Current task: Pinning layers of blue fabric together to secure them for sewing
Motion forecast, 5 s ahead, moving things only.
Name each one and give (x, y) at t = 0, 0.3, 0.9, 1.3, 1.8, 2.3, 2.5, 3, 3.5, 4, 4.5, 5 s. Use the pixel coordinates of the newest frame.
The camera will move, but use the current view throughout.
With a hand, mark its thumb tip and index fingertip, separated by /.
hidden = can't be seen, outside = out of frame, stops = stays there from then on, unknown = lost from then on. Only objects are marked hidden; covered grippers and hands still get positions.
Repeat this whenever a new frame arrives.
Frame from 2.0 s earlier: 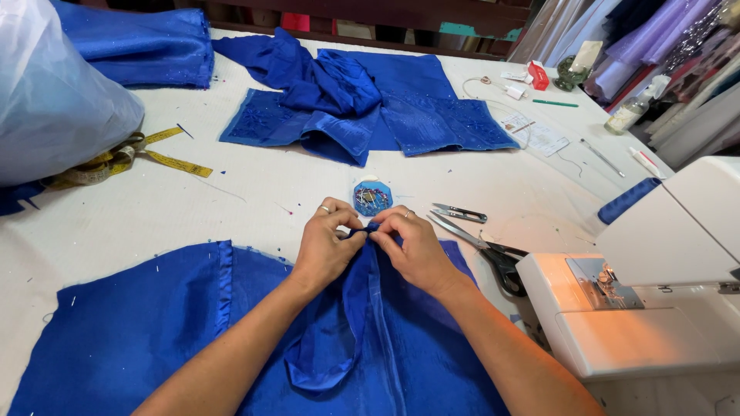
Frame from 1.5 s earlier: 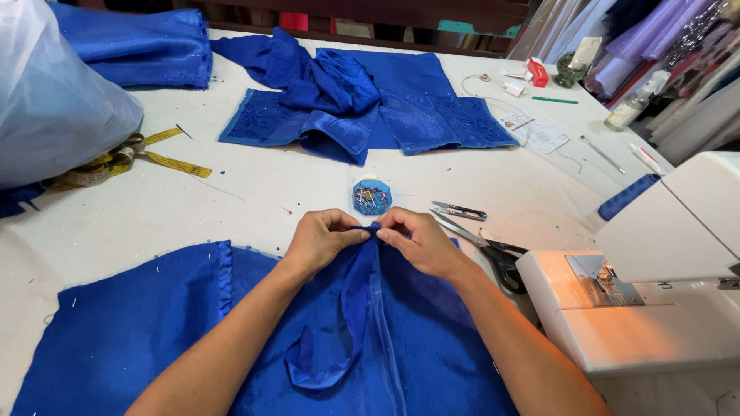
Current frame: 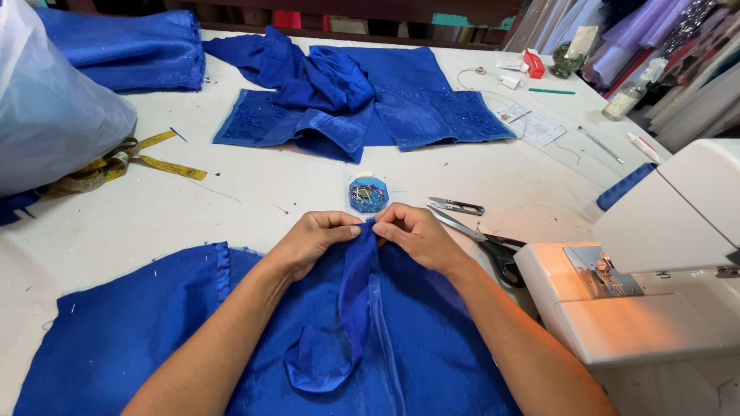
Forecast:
long blue satin strip: (353, 306) (351, 306) (350, 304) (354, 303) (356, 302) (351, 303) (353, 300) (362, 303) (363, 303) (363, 313) (361, 326) (353, 314)
left hand: (364, 233)/(368, 228) (359, 234)/(365, 228) (361, 240)/(356, 237) (368, 241)/(362, 239) (362, 243)/(361, 242) (363, 244)/(361, 241) (361, 243)/(360, 240) (360, 240)/(358, 240) (360, 241)/(357, 238) (371, 260)/(368, 251) (368, 277)/(370, 273) (356, 252)/(349, 254)
right hand: (376, 226)/(378, 233) (375, 228)/(375, 216) (378, 253)/(396, 244) (379, 249)/(385, 238) (399, 234)/(396, 193) (349, 274)/(364, 276) (358, 268)/(366, 272) (367, 274)/(375, 276) (369, 258)/(376, 263) (401, 218)/(402, 214) (362, 194)/(364, 194) (361, 192)/(363, 190)

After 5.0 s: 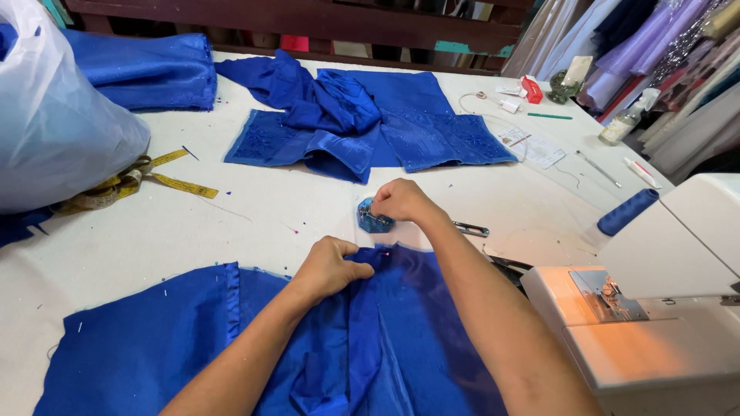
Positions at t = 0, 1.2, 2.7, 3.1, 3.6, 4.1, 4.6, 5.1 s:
white-headed sewing pin: hidden (387, 191) (379, 244) (373, 249) (372, 250) (369, 255) (366, 261) (364, 265)
left hand: (367, 272)/(361, 274) (365, 265)/(364, 261) (366, 260)/(362, 254) stops
right hand: (372, 213)/(374, 211) (386, 181)/(381, 178) (384, 245)/(382, 240) (378, 248)/(377, 242) (378, 249)/(376, 243) (374, 255)/(373, 251) (371, 261)/(370, 255) (370, 265)/(374, 261)

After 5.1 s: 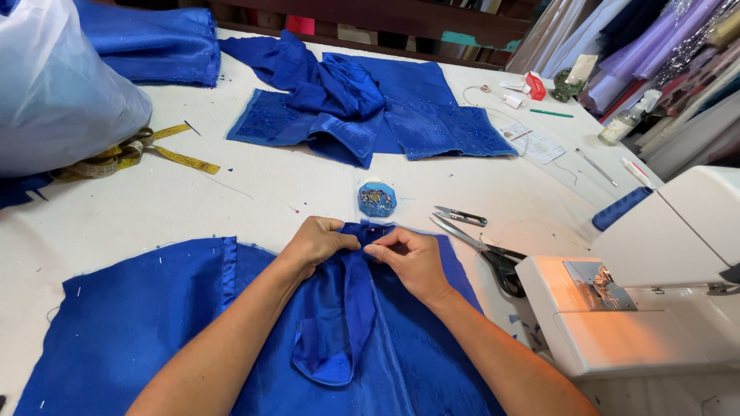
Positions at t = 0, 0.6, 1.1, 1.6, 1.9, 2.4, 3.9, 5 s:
long blue satin strip: (358, 307) (357, 306) (358, 307) (358, 307) (360, 308) (359, 307) (363, 306) (368, 320)
white-headed sewing pin: (363, 247) (364, 248) hidden hidden hidden (372, 244) (384, 239) (399, 243)
left hand: (360, 247)/(358, 238) (358, 245)/(357, 236) (354, 245)/(354, 236) (356, 246)/(355, 237) (357, 243)/(353, 234) (364, 246)/(363, 236) (361, 248)/(360, 229) (366, 269)/(377, 256)
right hand: (369, 248)/(373, 244) (368, 249)/(372, 246) (367, 244)/(378, 259) (364, 246)/(378, 267) (362, 244)/(377, 270) (379, 244)/(375, 250) (375, 241)/(375, 245) (409, 260)/(393, 249)

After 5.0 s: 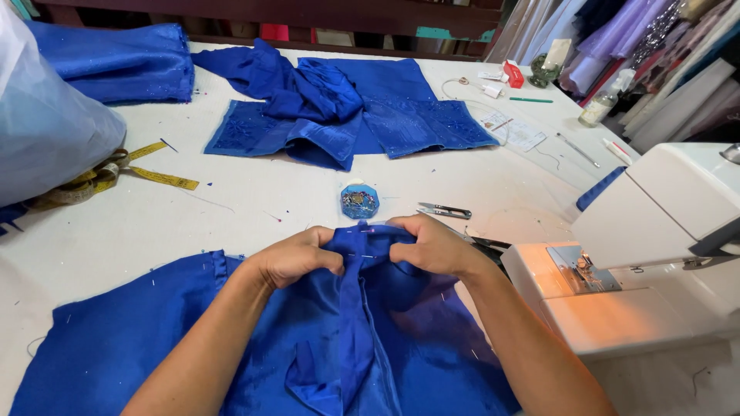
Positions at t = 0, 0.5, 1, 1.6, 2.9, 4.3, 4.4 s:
long blue satin strip: (355, 324) (359, 314) (361, 325) (369, 313) stops
white-headed sewing pin: (361, 257) (361, 257) (361, 257) (361, 257) (389, 254) (395, 255) (389, 246)
left hand: (350, 273)/(360, 259) (358, 249)/(355, 243) (355, 252)/(346, 254) (360, 258)/(361, 253) (377, 274)/(378, 257) (368, 263)/(362, 259) (369, 263)/(362, 258)
right hand: (391, 261)/(375, 251) (392, 245)/(377, 214) (340, 308)/(381, 310) (378, 288)/(395, 296) (390, 257)/(392, 250) (397, 247)/(383, 247) (396, 238)/(381, 230)

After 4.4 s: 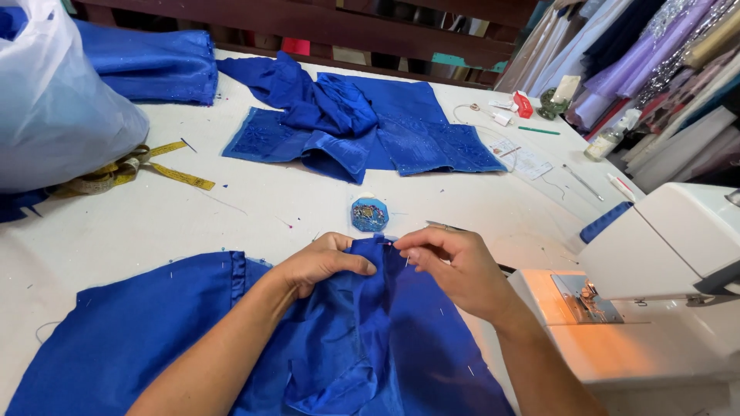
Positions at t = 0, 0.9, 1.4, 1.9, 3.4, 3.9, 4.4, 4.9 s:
white-headed sewing pin: (408, 259) (376, 258) (374, 259) (372, 259) hidden hidden hidden hidden
left hand: (379, 275)/(373, 270) (378, 271)/(367, 267) (378, 271)/(369, 266) (377, 271)/(368, 265) (362, 263)/(364, 253) stops
right hand: (408, 253)/(394, 244) (380, 256)/(382, 256) (379, 258)/(381, 256) (378, 257)/(381, 259) (367, 260)/(385, 272) (363, 262)/(388, 277) stops

